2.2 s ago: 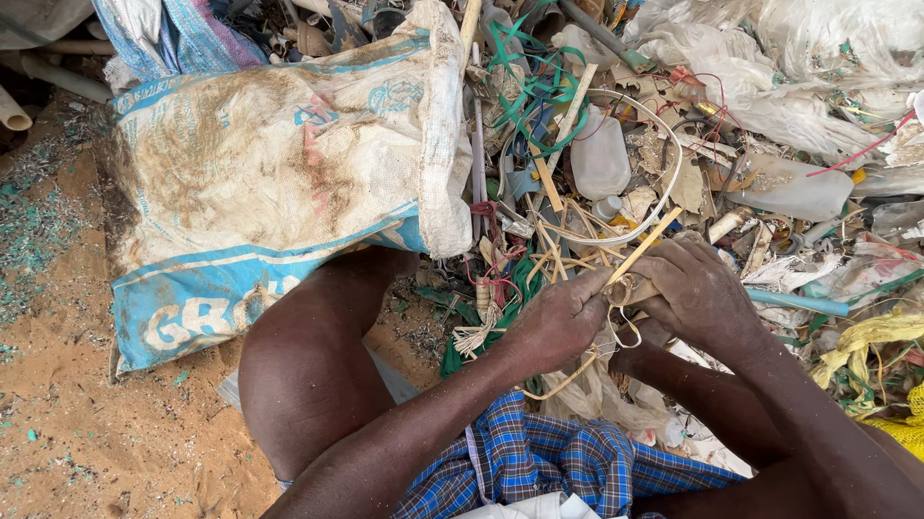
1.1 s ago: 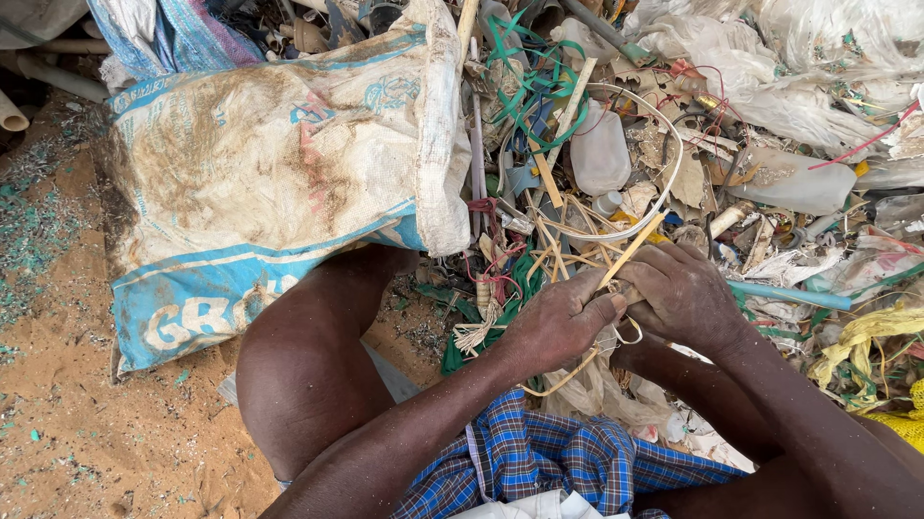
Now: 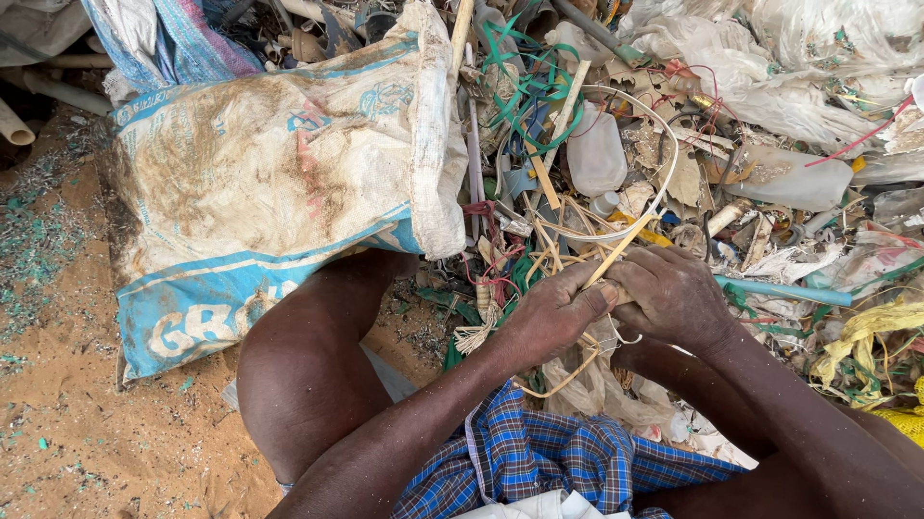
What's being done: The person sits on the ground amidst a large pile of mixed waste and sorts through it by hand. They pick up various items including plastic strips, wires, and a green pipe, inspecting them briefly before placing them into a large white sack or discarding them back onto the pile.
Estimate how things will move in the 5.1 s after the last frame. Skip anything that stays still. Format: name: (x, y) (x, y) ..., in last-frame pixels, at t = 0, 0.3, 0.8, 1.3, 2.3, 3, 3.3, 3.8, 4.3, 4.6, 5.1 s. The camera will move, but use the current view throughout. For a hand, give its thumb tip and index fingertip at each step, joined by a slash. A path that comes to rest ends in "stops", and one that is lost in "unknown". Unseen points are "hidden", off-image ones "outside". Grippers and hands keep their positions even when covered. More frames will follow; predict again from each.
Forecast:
long yellowish plastic strip: (609, 259) (608, 256) (606, 257) (604, 260) (588, 232) (584, 246) (603, 252) (628, 270) (629, 270) (615, 272) (590, 276)
short hollow beige tube: (616, 293) (614, 290) (612, 287) (610, 295) (622, 280) (654, 260) (663, 257) (679, 265) (694, 257) (698, 261) (627, 337)
left hand: (614, 290)/(609, 263) (613, 284)/(605, 258) (605, 286)/(600, 261) (605, 289)/(605, 262) (586, 258)/(592, 237) (570, 244)/(597, 272) (583, 261)/(602, 253) (600, 279)/(615, 298) (606, 298)/(602, 319) (594, 286)/(591, 314) (584, 268)/(601, 278)
right hand: (610, 301)/(613, 267) (605, 298)/(610, 261) (595, 296)/(609, 269) (595, 305)/(608, 268) (606, 295)/(620, 255) (622, 276)/(633, 265) (630, 274)/(638, 255) (652, 261)/(656, 230) (665, 248)/(667, 228) (641, 267)/(659, 250) (591, 326)/(614, 302)

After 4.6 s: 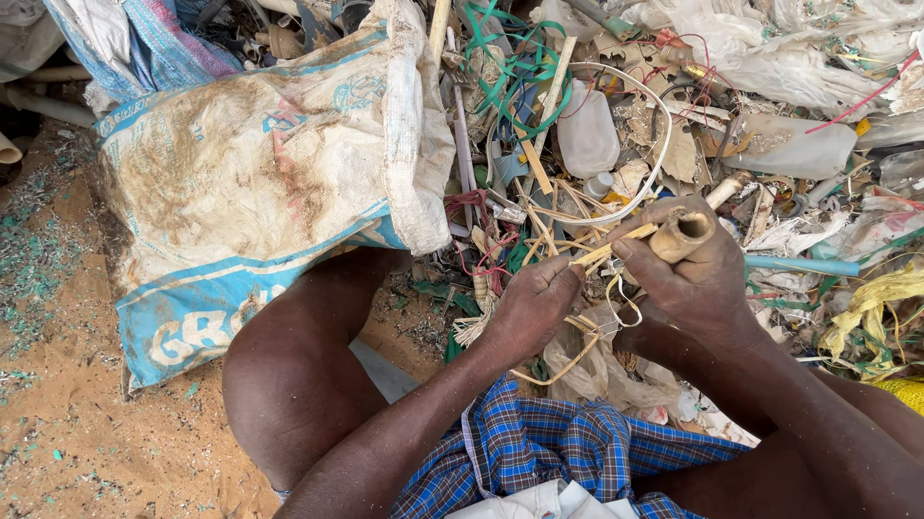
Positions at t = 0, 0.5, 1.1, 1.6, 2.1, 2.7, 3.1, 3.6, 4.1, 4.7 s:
long yellowish plastic strip: (598, 254) (571, 260) (625, 261) (617, 273) (611, 250) (606, 242) (609, 227) (606, 218) (629, 236) (628, 229)
short hollow beige tube: (680, 236) (609, 320) (690, 235) (635, 262) (697, 240) (688, 236) (702, 208) (618, 265) (616, 260) (627, 254)
left hand: (578, 269)/(578, 298) (568, 251)/(586, 261) (602, 291)/(603, 297) (604, 311)/(613, 293) (589, 271)/(588, 286) (583, 259)/(582, 289) (585, 257)/(587, 284) (583, 250)/(590, 233) (587, 265)/(591, 234) (587, 265)/(587, 235)
right hand: (623, 247)/(640, 228) (573, 311)/(593, 285) (674, 216)/(675, 192) (627, 237)/(618, 223) (641, 240)/(657, 221) (631, 239)/(654, 215) (648, 225)/(674, 190) (603, 291)/(604, 238) (602, 281)/(604, 241) (605, 279)/(611, 234)

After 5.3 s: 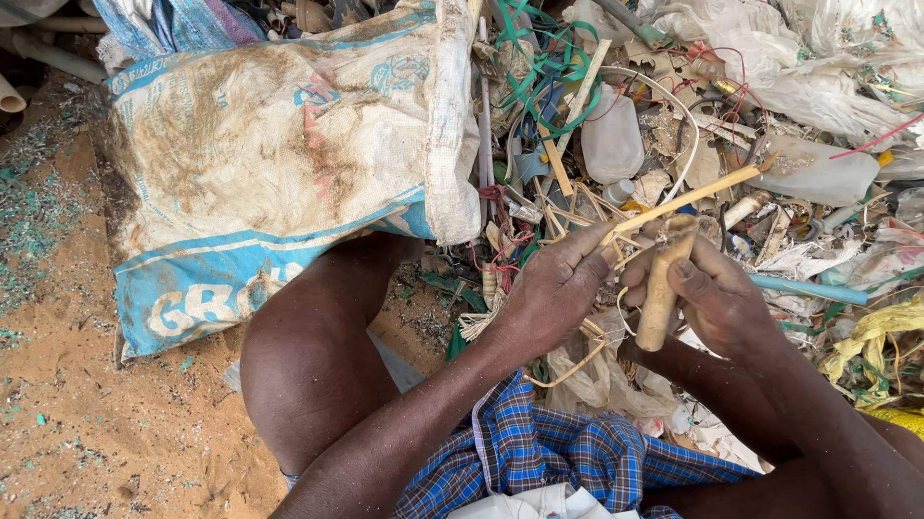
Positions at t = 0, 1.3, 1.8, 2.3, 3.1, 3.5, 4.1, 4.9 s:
long yellowish plastic strip: (657, 212) (653, 228) (647, 227) (641, 218) (627, 213) (608, 218) (549, 170) (611, 224)
short hollow beige tube: (663, 285) (660, 306) (650, 324) (643, 311) (647, 313) (605, 298) (700, 302) hidden
left hand: (610, 254)/(615, 223) (619, 271)/(619, 240) (624, 263)/(624, 238) (612, 250)/(609, 248) (612, 255)/(617, 249) (586, 249)/(579, 250) (531, 210)/(534, 208) (589, 261)/(592, 280)
right hand: (684, 265)/(651, 249) (667, 257)/(632, 247) (647, 272)/(608, 254) (635, 282)/(612, 248) (658, 278)/(615, 248) (602, 319)/(592, 270) (627, 371)/(624, 363) (723, 263)/(705, 247)

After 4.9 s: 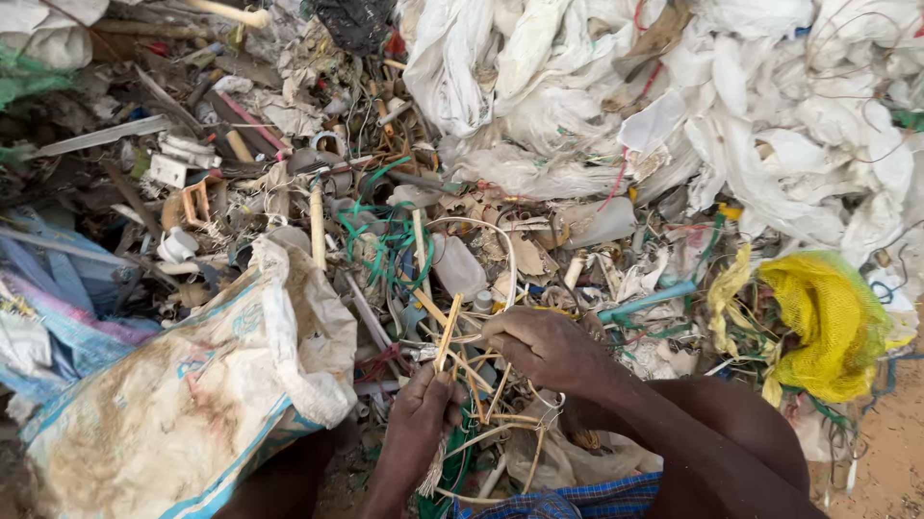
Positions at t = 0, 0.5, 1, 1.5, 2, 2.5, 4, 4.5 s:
long yellowish plastic strip: (445, 343) (461, 356) (470, 356) (450, 388) (448, 407) (455, 414) (459, 412) (432, 374)
left hand: (443, 380)/(456, 392) (457, 388)/(467, 406) (465, 393)/(470, 381) (459, 399)/(441, 404) (440, 390)/(440, 407) (443, 390)/(435, 415) (447, 382)/(444, 397) (409, 368)/(421, 360)
right hand: (491, 345)/(488, 335) (466, 370)/(460, 362) (471, 368)/(460, 360) (470, 409)/(470, 399) (459, 409)/(462, 403) (468, 412)/(471, 405) (474, 405)/(478, 406) (466, 394)/(463, 376)

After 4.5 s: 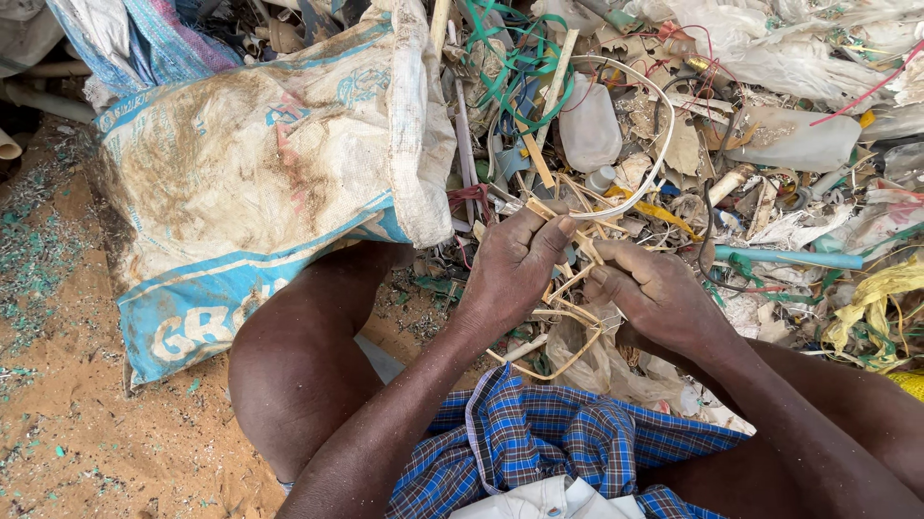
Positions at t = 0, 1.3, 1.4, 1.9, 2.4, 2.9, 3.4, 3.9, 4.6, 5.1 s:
long yellowish plastic strip: (573, 238) (667, 229) (669, 232) (678, 243) stops
left hand: (568, 221)/(571, 217) (606, 276)/(615, 264) (608, 279)/(616, 263) (608, 282)/(617, 254) (608, 284)/(612, 261) (608, 288)/(607, 264) (605, 280)/(614, 250) (607, 278)/(615, 250) (604, 282)/(610, 258) (597, 274)/(599, 256)
right hand: (599, 275)/(594, 253) (624, 267)/(610, 245) (624, 271)/(607, 252) (625, 274)/(613, 260) (627, 276)/(613, 262) (630, 276)/(613, 264) (626, 267)/(610, 257) (626, 268)/(611, 258) (625, 268)/(609, 263) (622, 261)/(608, 255)

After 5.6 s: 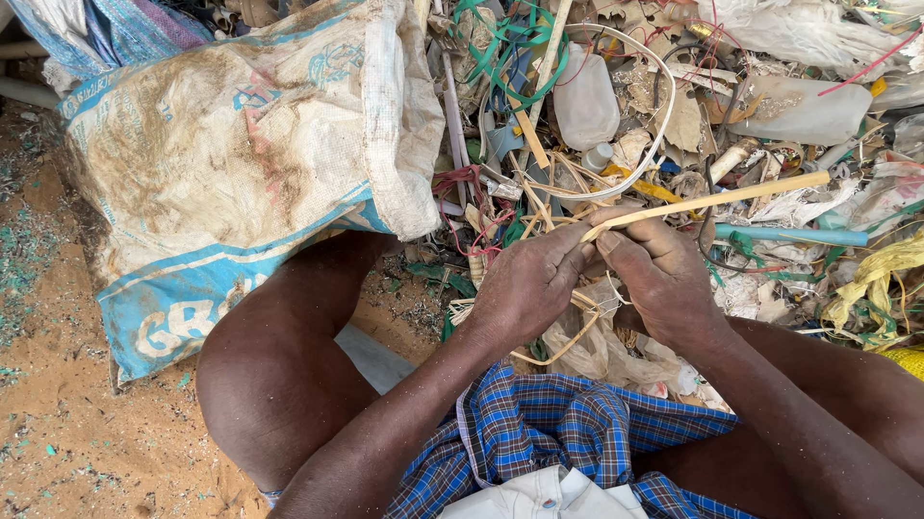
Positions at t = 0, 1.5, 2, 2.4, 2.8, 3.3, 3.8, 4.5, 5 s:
long yellowish plastic strip: (671, 209) (653, 192) (628, 192) (581, 182) (438, 129) (430, 103) (430, 123) (546, 147) (520, 153)
left hand: (588, 252)/(594, 219) (583, 249)/(596, 254) (585, 244)/(597, 242) (564, 224)/(570, 237) (464, 206)/(489, 199) (482, 212)/(501, 204) (488, 215)/(503, 212) (532, 219)/(555, 234) (528, 202)/(544, 210)
right hand: (611, 241)/(592, 227) (617, 230)/(604, 224) (603, 239)/(589, 231) (661, 201)/(651, 202) (747, 184)/(752, 200) (619, 272)/(621, 269) (608, 260)/(626, 249) (683, 266)/(693, 246) (571, 322)/(555, 301)

